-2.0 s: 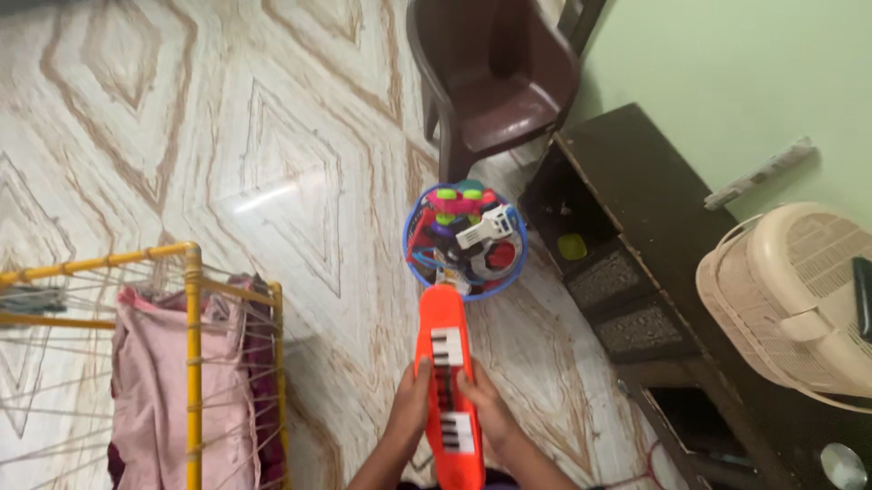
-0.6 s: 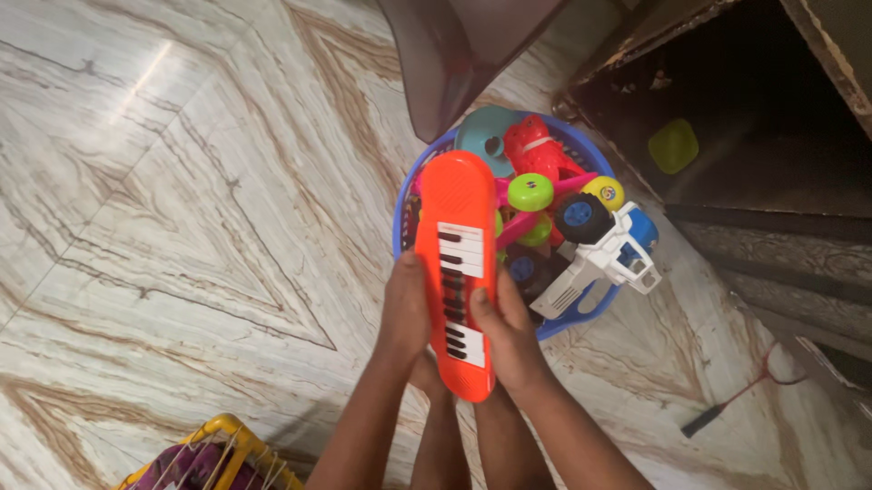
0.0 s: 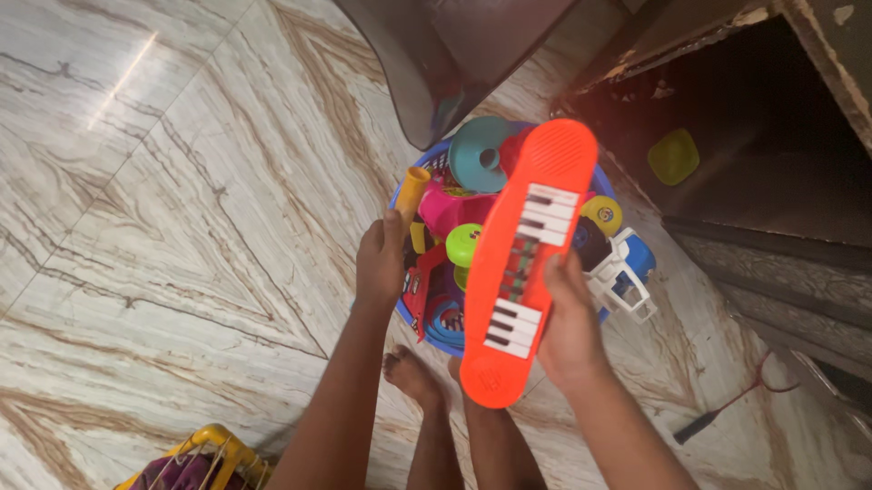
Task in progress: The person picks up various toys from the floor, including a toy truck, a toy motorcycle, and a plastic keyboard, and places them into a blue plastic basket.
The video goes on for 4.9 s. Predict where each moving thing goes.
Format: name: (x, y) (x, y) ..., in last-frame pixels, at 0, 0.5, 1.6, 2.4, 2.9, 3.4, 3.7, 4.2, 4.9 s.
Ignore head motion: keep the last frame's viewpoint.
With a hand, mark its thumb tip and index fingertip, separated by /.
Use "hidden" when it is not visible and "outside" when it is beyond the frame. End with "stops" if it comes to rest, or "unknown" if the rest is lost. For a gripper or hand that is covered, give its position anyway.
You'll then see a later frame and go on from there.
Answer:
orange toy keyboard: (529, 263) (541, 181) (761, 208) (678, 302) (639, 304) (621, 294) (623, 297) (625, 296) (752, 377)
white and blue toy truck: (616, 269) (616, 269) (616, 269) (550, 280) (564, 284) (578, 283) (592, 272) (619, 267) (756, 299)
pink toy scooter with green wheels: (459, 218) (459, 218) (491, 176) (687, 235) stops
yellow-orange toy stick: (409, 199) (408, 159) stops
left hand: (387, 211)/(406, 235) (399, 178)/(408, 197) (452, 173)/(437, 148) (644, 270)/(642, 230) (653, 262)/(644, 223) (658, 267)/(649, 221) (655, 268)/(645, 216) (654, 269)/(651, 217) (710, 376)/(719, 332)
right hand: (552, 257)/(535, 227) (565, 213)/(556, 187) (718, 264)/(708, 240) (629, 291)/(632, 281) (583, 301)/(606, 286) (565, 301)/(604, 282) (570, 300)/(607, 289) (571, 301)/(607, 290) (697, 470)/(703, 442)

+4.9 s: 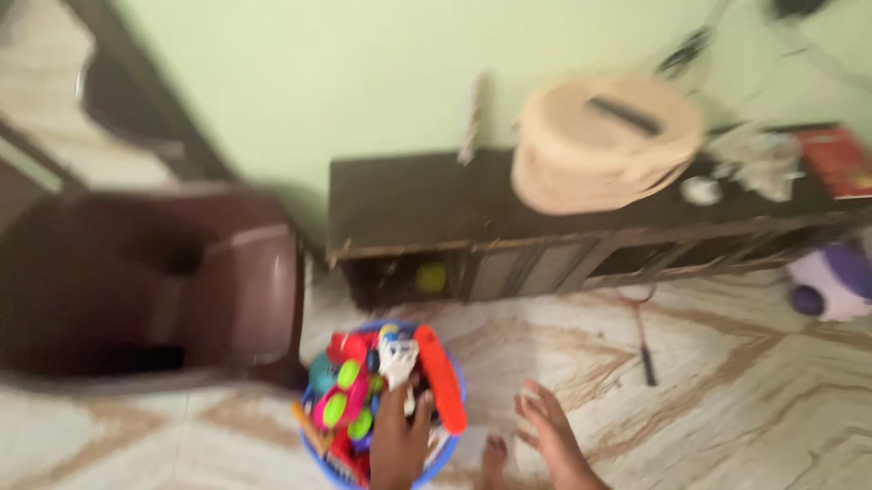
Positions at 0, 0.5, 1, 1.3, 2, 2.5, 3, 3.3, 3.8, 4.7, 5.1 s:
left hand: (426, 402)/(413, 384) (564, 391)/(550, 382) (807, 460)/(790, 450) outside outside outside outside outside outside outside outside
right hand: (532, 407)/(533, 387) (677, 435)/(655, 411) outside outside outside outside outside outside outside outside outside

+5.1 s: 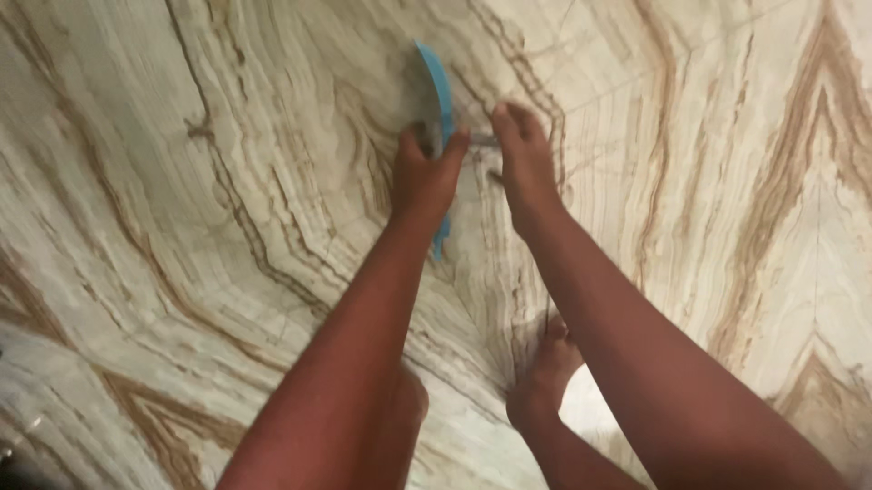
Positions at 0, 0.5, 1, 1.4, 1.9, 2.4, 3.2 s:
long light-blue plastic toy part: (444, 143) (388, 219) (293, 302) (102, 432) outside outside outside
left hand: (466, 134)/(423, 124) (401, 219)/(373, 203) (202, 487)/(199, 394) unknown
right hand: (500, 112)/(504, 106) (413, 202)/(400, 185) (273, 483)/(324, 351) unknown

